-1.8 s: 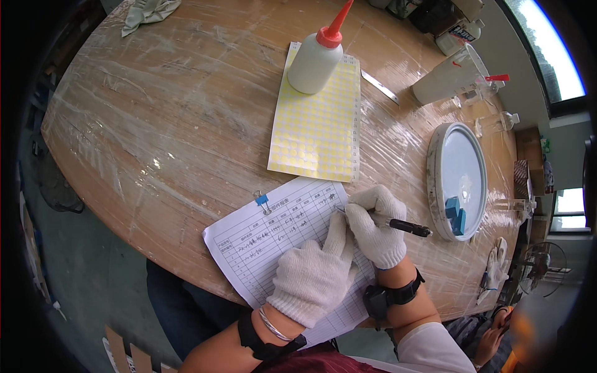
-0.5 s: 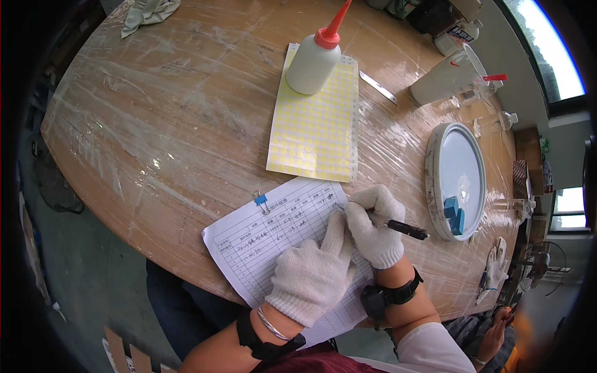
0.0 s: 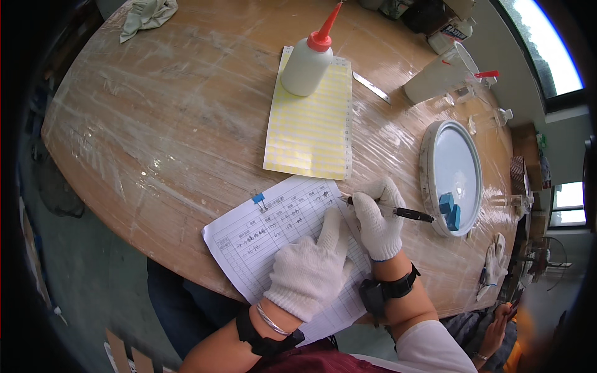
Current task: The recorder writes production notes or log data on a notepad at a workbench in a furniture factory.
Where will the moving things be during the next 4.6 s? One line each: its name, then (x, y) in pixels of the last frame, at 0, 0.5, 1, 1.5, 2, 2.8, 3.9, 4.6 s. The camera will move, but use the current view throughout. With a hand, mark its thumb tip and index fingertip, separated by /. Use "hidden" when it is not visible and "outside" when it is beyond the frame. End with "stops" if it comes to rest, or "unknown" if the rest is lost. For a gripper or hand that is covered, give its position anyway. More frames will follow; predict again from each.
black ballpoint pen: (393, 211) (400, 197) (333, 306) (300, 268) (315, 271) (312, 279) (333, 297) (346, 295)
left hand: (346, 264)/(340, 230) (255, 331)/(249, 312) (202, 305)/(205, 299) (205, 303)/(210, 296) (199, 304)/(204, 296) (199, 308)/(202, 299) (206, 309)/(207, 302) (205, 308)/(207, 302)
right hand: (353, 196)/(360, 202) (397, 178)/(374, 190) (315, 321)/(317, 290) (288, 282)/(292, 249) (300, 284)/(296, 272) (310, 286)/(307, 286) (337, 282)/(313, 299) (355, 281)/(327, 286)

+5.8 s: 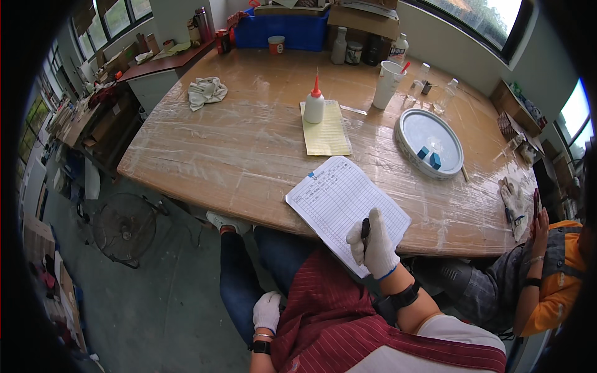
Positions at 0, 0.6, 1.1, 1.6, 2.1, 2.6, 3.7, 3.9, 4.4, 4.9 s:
white log sheets with blue binder clip: (347, 212) (347, 212) (347, 212) (348, 209) (312, 231) (299, 231) (312, 242) stops
black ballpoint pen: (365, 235) (369, 240) (373, 222) (334, 249) (304, 283) (372, 209) (372, 203) (345, 218) (279, 251) (270, 248)
right hand: (374, 209)/(353, 238) (385, 203)/(373, 237) (368, 219)/(359, 218) (340, 253)/(336, 233) (309, 284)/(293, 267) (367, 208)/(362, 199) (376, 213)/(365, 195) (349, 227)/(342, 217) (291, 256)/(281, 246) (284, 248)/(275, 243)

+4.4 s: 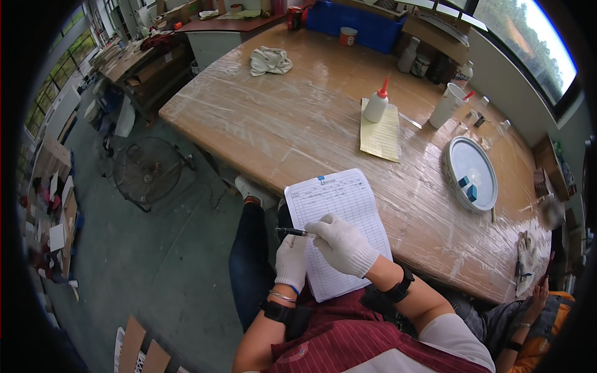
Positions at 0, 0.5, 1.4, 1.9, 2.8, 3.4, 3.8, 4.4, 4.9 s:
white log sheets with blue binder clip: (338, 233) (340, 233) (339, 240) (328, 228) (328, 274) (325, 282) (331, 254) (327, 131) (328, 137)
black ballpoint pen: (308, 234) (299, 228) (315, 228) (296, 224) hidden hidden hidden (298, 105) (310, 112)
left hand: (302, 234)/(308, 237) (309, 233)/(308, 232) (307, 235)/(311, 235) (277, 234)/(283, 233) (255, 253)/(258, 243) (284, 292)/(282, 267) (243, 272)/(250, 266) (204, 240)/(207, 238) (207, 156)/(201, 144)
right hand: (318, 241)/(311, 229) (313, 232)/(305, 225) (331, 232)/(321, 224) (363, 232)/(356, 202) (388, 230)/(358, 214) (374, 276)/(360, 248) (372, 262)/(360, 246) (344, 148)/(344, 144) (338, 151)/(341, 152)

